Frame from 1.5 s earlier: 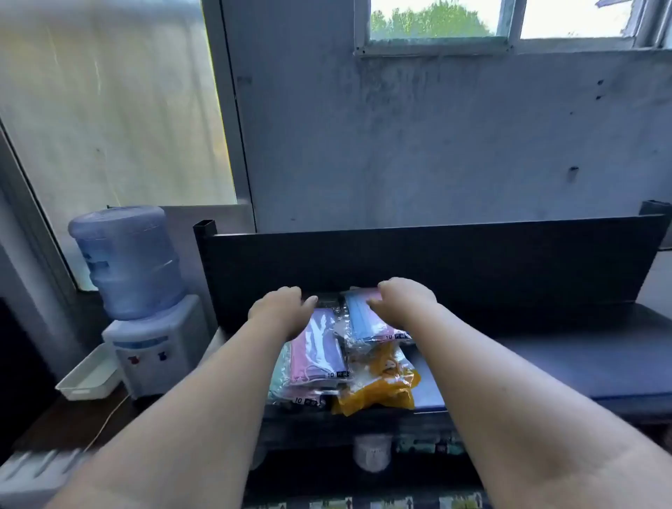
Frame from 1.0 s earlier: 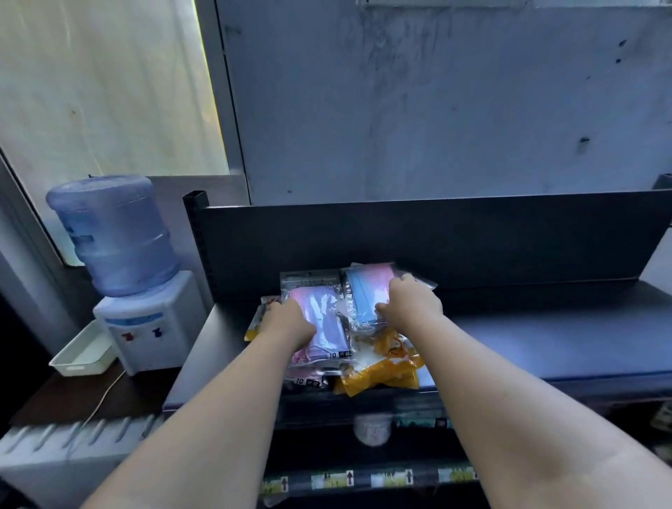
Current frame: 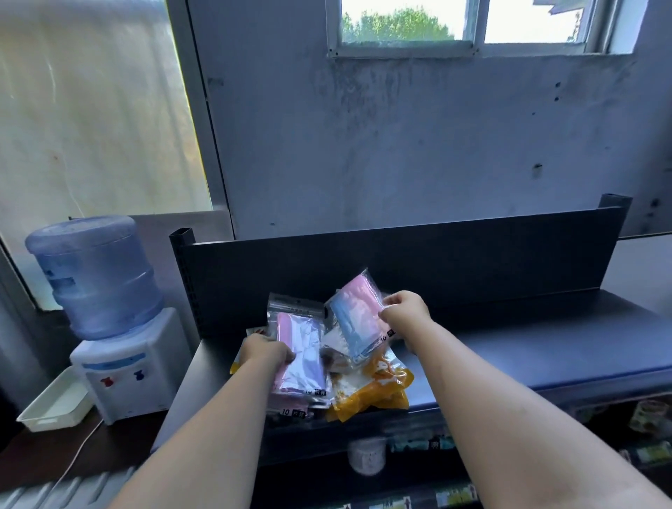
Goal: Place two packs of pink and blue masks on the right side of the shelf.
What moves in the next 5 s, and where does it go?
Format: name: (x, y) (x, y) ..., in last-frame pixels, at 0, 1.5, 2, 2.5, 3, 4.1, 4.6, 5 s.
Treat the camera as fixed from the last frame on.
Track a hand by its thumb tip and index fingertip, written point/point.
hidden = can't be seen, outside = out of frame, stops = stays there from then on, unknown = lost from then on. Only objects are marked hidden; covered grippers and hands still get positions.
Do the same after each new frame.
pink and purple mask pack: (298, 349) (341, 327) (465, 331) (488, 330) (530, 326) (580, 321) (582, 321) (574, 319)
blue and pink mask pack: (360, 316) (407, 303) (518, 307) (538, 314) (569, 313) (596, 323) (602, 319) (604, 308)
left hand: (297, 362)/(279, 355) (324, 333)/(314, 327) (450, 336)/(444, 335) (472, 337)/(470, 331) (518, 330)/(515, 326) (590, 321)/(567, 317) (590, 315)/(567, 316) (579, 297)/(540, 287)
right hand: (385, 316)/(383, 306) (437, 321)/(438, 312) (567, 319)/(564, 310) (586, 321)/(583, 312) (620, 316)/(616, 307) (664, 315)/(653, 318) (658, 301)/(644, 290) (614, 290)/(602, 274)

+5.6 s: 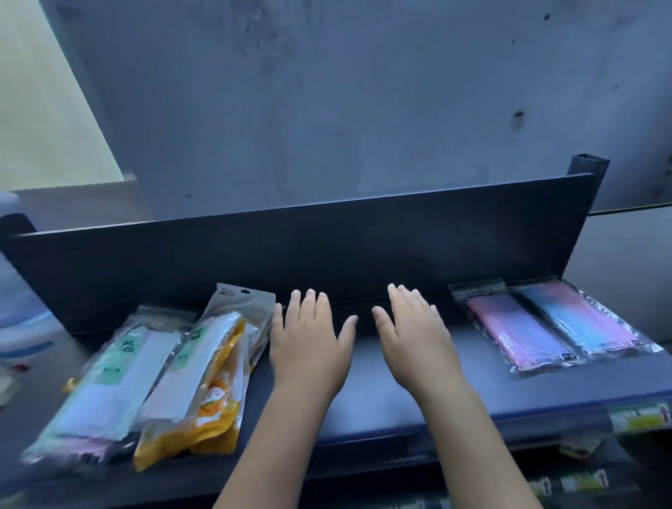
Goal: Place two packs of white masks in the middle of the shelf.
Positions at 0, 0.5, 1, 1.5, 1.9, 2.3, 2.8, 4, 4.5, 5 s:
bluish white mask pack: (118, 380) (118, 380) (118, 380) (149, 374) (144, 377) (142, 377) (131, 350) (354, 346) (433, 338) (453, 343)
pinkish white mask pack: (191, 365) (191, 365) (191, 365) (180, 367) (159, 366) (141, 369) (151, 340) (420, 322) (520, 311) (554, 318)
left hand: (349, 312)/(319, 285) (310, 306)/(281, 281) (178, 324)/(161, 305) (100, 382)/(99, 368) (101, 389)/(90, 362) (95, 388)/(85, 360) (70, 365)/(59, 345) (340, 347)/(332, 337) (435, 333)/(428, 326) (466, 341)/(459, 332)
right hand: (382, 306)/(394, 284) (342, 320)/(355, 300) (195, 337)/(215, 322) (160, 375)/(194, 337) (162, 382)/(183, 323) (148, 379)/(162, 341) (167, 349)/(180, 319) (456, 329)/(441, 305) (547, 317)/(539, 295) (583, 320)/(569, 300)

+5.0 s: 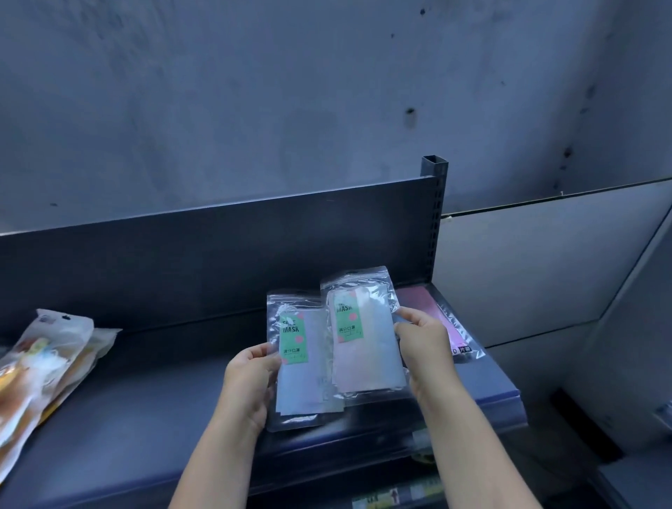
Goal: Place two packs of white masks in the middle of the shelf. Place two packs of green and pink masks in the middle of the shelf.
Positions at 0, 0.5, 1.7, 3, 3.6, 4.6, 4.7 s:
blue and pink mask pack: (439, 320) (439, 320) (409, 324) (346, 331) (364, 316) stops
bluish white mask pack: (301, 359) (282, 369) (277, 364) hidden hidden hidden hidden
pinkish white mask pack: (363, 336) (281, 358) (277, 354) (268, 355) stops
left hand: (288, 363)/(284, 353) (265, 351)/(256, 358) (252, 335)/(244, 329) (329, 356)/(321, 346) (247, 320)/(231, 305) (15, 371)/(26, 338) outside
right hand: (398, 335)/(383, 315) (320, 349)/(303, 334) (439, 330)/(436, 308) (375, 339)/(369, 327) (257, 312)/(280, 282) (32, 374)/(78, 330) outside/(7, 336)

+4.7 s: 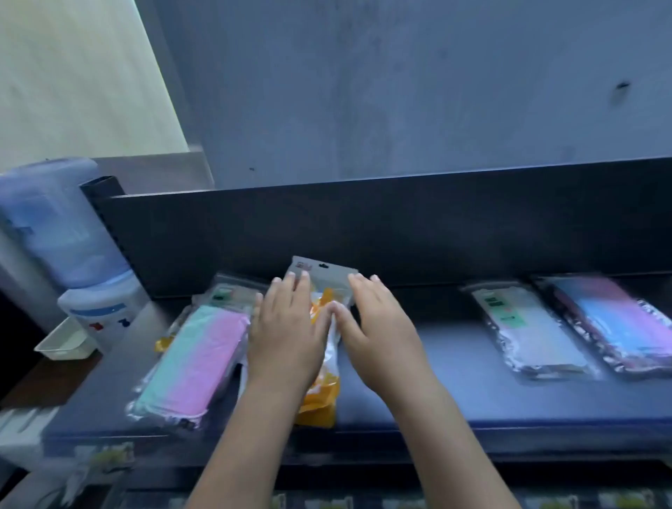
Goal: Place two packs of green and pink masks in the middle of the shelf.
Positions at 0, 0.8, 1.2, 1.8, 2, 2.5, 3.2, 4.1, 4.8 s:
green and pink mask pack: (192, 362) (227, 354) (205, 341) (202, 345) (202, 345) (176, 319) (288, 306) (429, 327) (436, 303)
cream mask pack with star: (231, 298) (231, 298) (231, 298) (226, 328) (229, 329) (244, 295) (375, 297) (562, 329) (539, 321)
left hand: (329, 304)/(302, 277) (178, 372)/(150, 385) (148, 363)/(143, 361) (144, 362)/(136, 361) (139, 362)/(131, 359) (119, 341)/(104, 338) (244, 328)/(243, 318) (429, 346)/(415, 338) (440, 315)/(435, 309)
right hand: (338, 302)/(354, 270) (178, 356)/(201, 331) (193, 364)/(223, 333) (195, 359)/(218, 335) (192, 357)/(206, 346) (246, 323)/(243, 308) (402, 331)/(390, 312) (606, 356)/(594, 338) (590, 332)/(583, 324)

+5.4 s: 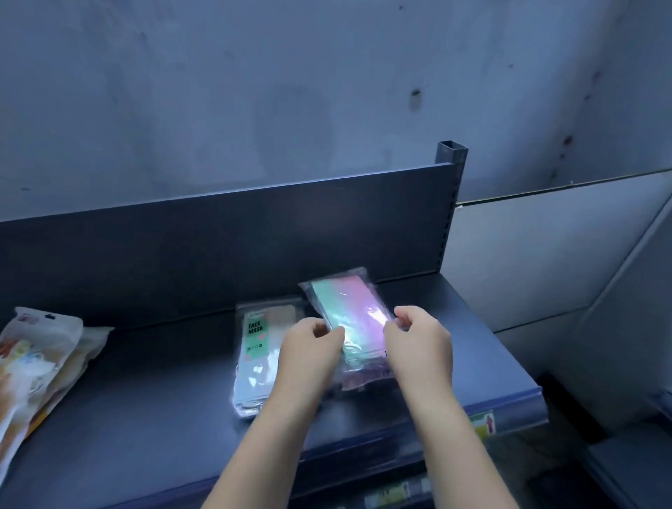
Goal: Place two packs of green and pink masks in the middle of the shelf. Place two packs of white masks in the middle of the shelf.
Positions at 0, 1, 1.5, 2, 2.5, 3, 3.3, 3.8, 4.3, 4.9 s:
left hand: (337, 337)/(329, 345) (318, 329)/(298, 287) outside/(25, 358) outside outside outside outside outside outside outside
right hand: (398, 326)/(394, 309) (333, 322)/(351, 281) (64, 392)/(137, 331) outside/(23, 387) outside outside outside outside outside outside

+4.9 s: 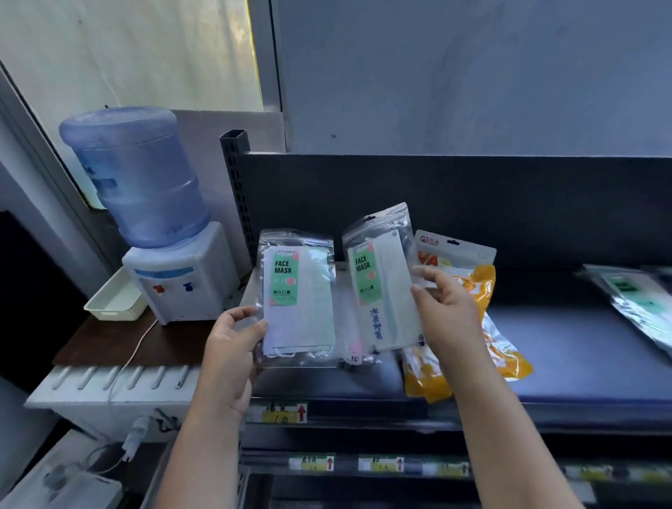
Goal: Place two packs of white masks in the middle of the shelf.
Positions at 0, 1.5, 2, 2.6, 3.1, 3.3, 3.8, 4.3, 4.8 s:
plain white mask pack: (298, 299) (557, 296) (626, 303) (646, 311) hidden hidden hidden hidden hidden
white mask pack with blue lettering: (384, 283) outside outside outside outside outside outside outside outside
left hand: (265, 324)/(260, 311) (555, 309)/(557, 296) (633, 319)/(626, 304) (651, 323)/(642, 303) outside/(658, 308) outside/(656, 310) outside/(654, 314) outside/(640, 298) (646, 307)/(597, 276)
right hand: (417, 283)/(412, 267) outside outside outside outside outside outside outside outside/(665, 280)

